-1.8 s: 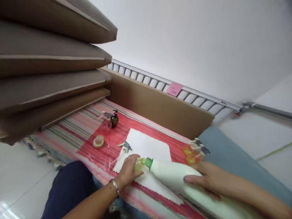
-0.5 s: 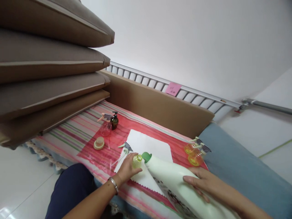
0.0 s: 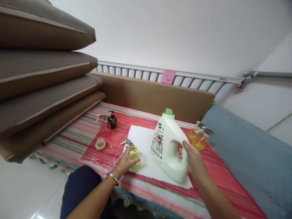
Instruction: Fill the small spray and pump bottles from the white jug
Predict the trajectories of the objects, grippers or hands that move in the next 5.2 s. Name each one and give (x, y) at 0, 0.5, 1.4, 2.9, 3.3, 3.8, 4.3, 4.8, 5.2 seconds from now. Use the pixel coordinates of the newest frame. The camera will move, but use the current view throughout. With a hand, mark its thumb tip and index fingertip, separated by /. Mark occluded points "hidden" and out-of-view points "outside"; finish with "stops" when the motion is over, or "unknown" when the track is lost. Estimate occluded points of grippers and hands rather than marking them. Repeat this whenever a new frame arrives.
white jug with green spout: (169, 148) (160, 139) (159, 135) stops
grey spray head with pale green trigger: (127, 144) (127, 144) (128, 144) (140, 144) (141, 147) (143, 146) (143, 146) (145, 148) (144, 149)
left hand: (138, 158)/(135, 147) (140, 166)/(137, 150) (143, 174)/(139, 153) (143, 166)/(140, 150) (143, 167)/(139, 150) (143, 166)/(140, 150) (143, 166)/(139, 149) (143, 164)/(140, 150) (142, 163)/(140, 150)
right hand: (182, 141)/(181, 146) (164, 141)/(163, 147) (128, 142)/(130, 143) (141, 146)/(141, 146) (142, 155)/(141, 146) (141, 155)/(140, 149) (139, 155)/(140, 149) stops

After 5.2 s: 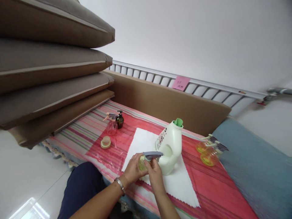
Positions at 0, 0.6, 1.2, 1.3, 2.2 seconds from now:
left hand: (147, 170)/(147, 156) (149, 173)/(145, 155) (148, 174)/(146, 156) stops
right hand: (145, 159)/(145, 154) (154, 165)/(149, 149) (146, 162)/(139, 143) stops

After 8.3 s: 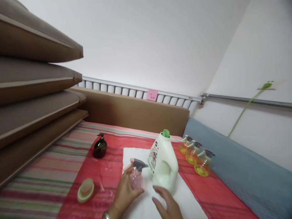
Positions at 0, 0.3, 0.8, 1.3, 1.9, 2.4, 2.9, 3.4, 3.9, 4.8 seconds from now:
small pink spray bottle: (136, 179) (134, 186) (137, 192) (137, 188) (137, 188) (138, 188) (138, 188) (137, 186) (132, 182) (135, 188)
grey spray head with pink trigger: (138, 165) (139, 168) (137, 170) (140, 173) (142, 172) (145, 174) (146, 173) (142, 173) (133, 165) (152, 128)
left hand: (139, 189)/(134, 170) (139, 192)/(132, 171) (144, 202)/(135, 173) (145, 201)/(137, 176) (144, 199)/(136, 176) (145, 200)/(137, 176) (144, 200)/(135, 176) (141, 196)/(134, 175) (138, 193)/(129, 172) (142, 207)/(134, 174)
right hand: (150, 192)/(150, 183) (134, 174)/(136, 171) (134, 177)/(134, 171) (137, 177)/(137, 172) (138, 177)/(139, 174) (138, 178)/(140, 172) (146, 174)/(142, 171) (137, 170)/(138, 166) (136, 170)/(129, 173) (152, 132)/(152, 131)

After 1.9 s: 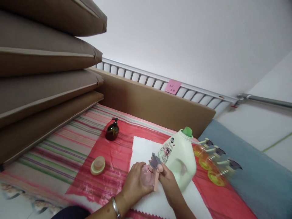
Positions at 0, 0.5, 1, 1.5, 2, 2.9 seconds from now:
small pink spray bottle: (147, 176) (147, 176) (147, 176) (146, 174) (142, 170) (145, 176)
grey spray head with pink trigger: (156, 164) (158, 166) (159, 166) (157, 165) (148, 155) (183, 121)
left hand: (153, 188)/(147, 165) (154, 189)/(148, 166) (152, 189)/(146, 164) (150, 185)/(145, 163) (147, 181)/(140, 160) (151, 195)/(146, 163)
right hand: (151, 168)/(152, 164) (150, 168)/(152, 163) (160, 167)/(154, 162) (153, 161)/(152, 157) (151, 161)/(143, 161) (182, 125)/(180, 124)

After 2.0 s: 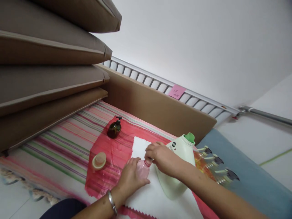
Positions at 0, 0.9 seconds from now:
small pink spray bottle: (142, 170) (146, 176)
grey spray head with pink trigger: (152, 156) (192, 126)
left hand: (147, 181)/(141, 160) (150, 195)/(147, 164)
right hand: (154, 162)/(146, 162) (191, 130)/(188, 129)

